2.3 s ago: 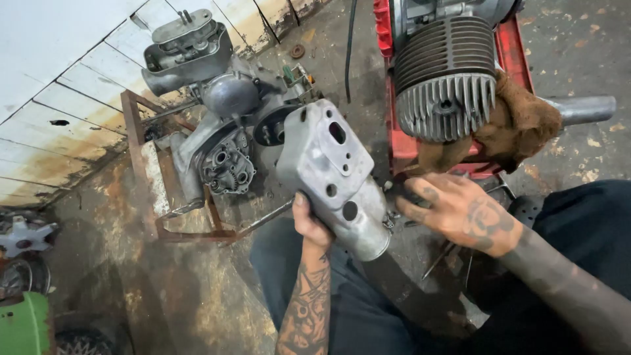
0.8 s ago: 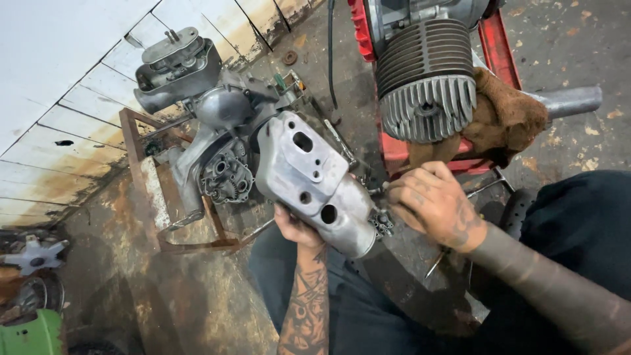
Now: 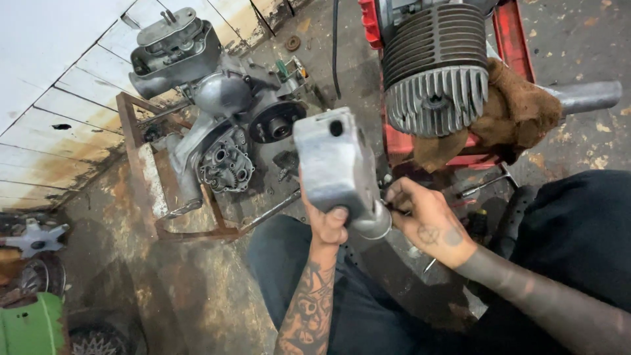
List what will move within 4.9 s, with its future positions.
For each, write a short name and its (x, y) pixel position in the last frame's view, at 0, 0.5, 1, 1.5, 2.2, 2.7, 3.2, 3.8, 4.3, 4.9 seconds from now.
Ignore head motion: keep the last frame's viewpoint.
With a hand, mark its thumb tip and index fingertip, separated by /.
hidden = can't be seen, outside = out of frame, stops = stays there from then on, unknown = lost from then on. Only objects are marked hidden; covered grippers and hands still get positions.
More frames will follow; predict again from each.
silver aluminium carburetor box: (337, 170) (317, 172) (318, 171) (350, 179) (319, 178) (324, 173) (355, 184) (316, 179) (311, 176) (337, 182)
left hand: (362, 212)/(313, 160) (279, 198)/(295, 165) (303, 189)/(322, 171) (350, 224)/(325, 168) (279, 192)/(319, 152) (296, 191)/(327, 182) (362, 235)/(327, 167) (286, 211)/(300, 177) (285, 205)/(306, 173) (323, 210)/(325, 185)
right hand: (390, 219)/(386, 198) (379, 211)/(367, 197) (393, 208)/(388, 181) (401, 214)/(401, 213) (386, 218)/(394, 204) (398, 200)/(399, 196) (402, 222)/(401, 207) (378, 206)/(385, 196) (394, 196)/(396, 192) (393, 208)/(397, 199)

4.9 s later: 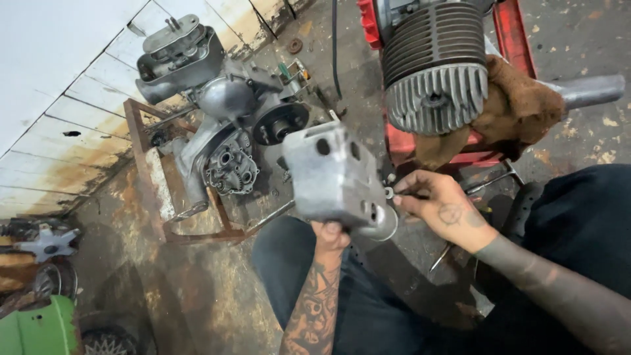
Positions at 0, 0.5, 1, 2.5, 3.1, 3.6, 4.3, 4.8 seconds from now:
silver aluminium carburetor box: (337, 179) (313, 182) (303, 180) (320, 174) (317, 165) (315, 169) (292, 199) (282, 202)
small metal fitting: (390, 193) (383, 196) (382, 185) (385, 201) (392, 186) (410, 202) (401, 186) (390, 194)
left hand: (325, 208)/(326, 183) (310, 226)/(291, 212) (286, 223)/(283, 185) (281, 180)/(311, 143) (294, 163)/(310, 145) (315, 171)/(292, 151) (261, 199)/(279, 173) (256, 205)/(273, 173)
right hand: (394, 204)/(398, 195) (385, 205)/(384, 191) (393, 178)/(387, 181) (387, 210)/(388, 212) (401, 186)/(393, 198) (417, 216)/(411, 203) (408, 196)/(408, 200) (396, 205)/(398, 199)

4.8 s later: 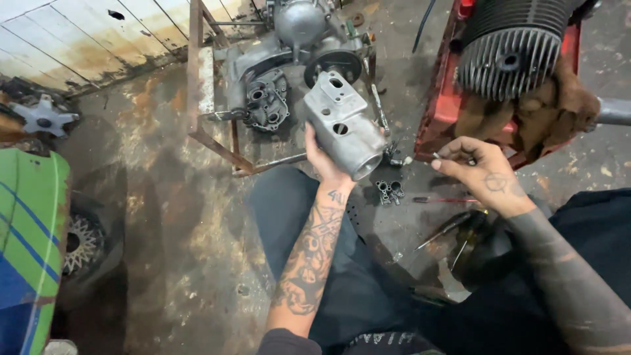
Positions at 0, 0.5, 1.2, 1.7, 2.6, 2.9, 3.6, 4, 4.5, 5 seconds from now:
silver aluminium carburetor box: (342, 125) (345, 135) (328, 173) (326, 173) (334, 171) stops
small metal fitting: (437, 156) (457, 150) hidden hidden (416, 218) (401, 205) (369, 177) (363, 160) (381, 152) (376, 168)
red toothbrush: (444, 200) (444, 200) (444, 200) (444, 200) (444, 200) (444, 200) (444, 200) (444, 200) (444, 200) (426, 198)
left hand: (310, 125)/(334, 103) (347, 125)/(328, 117) (342, 183)/(313, 178) (331, 186)/(302, 169) (412, 214)/(416, 220) (409, 203)/(412, 205) (367, 165)/(366, 160) (360, 159)/(359, 152) (375, 153)/(376, 149) (372, 169)/(370, 166)
right hand: (439, 167)/(441, 163) (458, 162)/(468, 152) (444, 220)/(443, 203) (409, 232)/(403, 219) (418, 225)/(421, 215) (445, 210)/(449, 190) (441, 185)/(432, 168) (479, 225)/(490, 219) (454, 223)/(454, 216) (430, 217)/(431, 216)

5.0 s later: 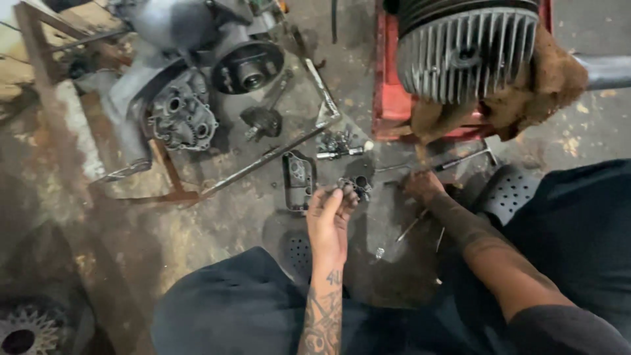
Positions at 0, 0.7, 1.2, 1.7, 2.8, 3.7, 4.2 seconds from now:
small metal fitting: (341, 189) (322, 188) (343, 169) (333, 159) (341, 172) (339, 179) (340, 187)
red toothbrush: (404, 182) (405, 204) hidden hidden hidden hidden hidden
left hand: (337, 192)/(334, 188) (317, 196)/(311, 179) (337, 176)/(344, 170) (326, 167)/(339, 160) (335, 184)/(333, 169) (333, 194)/(331, 186) (339, 198)/(335, 188)
right hand: (410, 185)/(410, 183) (410, 179)/(414, 159) (443, 197)/(429, 173) (398, 162)/(386, 139) (405, 167)/(391, 151) (414, 165)/(402, 146) (413, 173)/(402, 156)

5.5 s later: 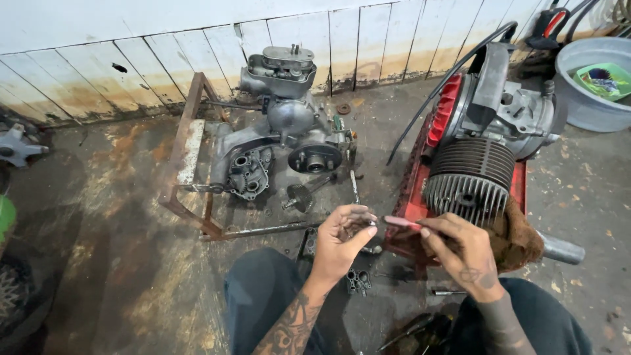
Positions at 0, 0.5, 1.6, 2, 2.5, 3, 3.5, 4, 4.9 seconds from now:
small metal fitting: (374, 224) (379, 229) (380, 232) (381, 231) (380, 232) (379, 230) (379, 228) (381, 233) (382, 233)

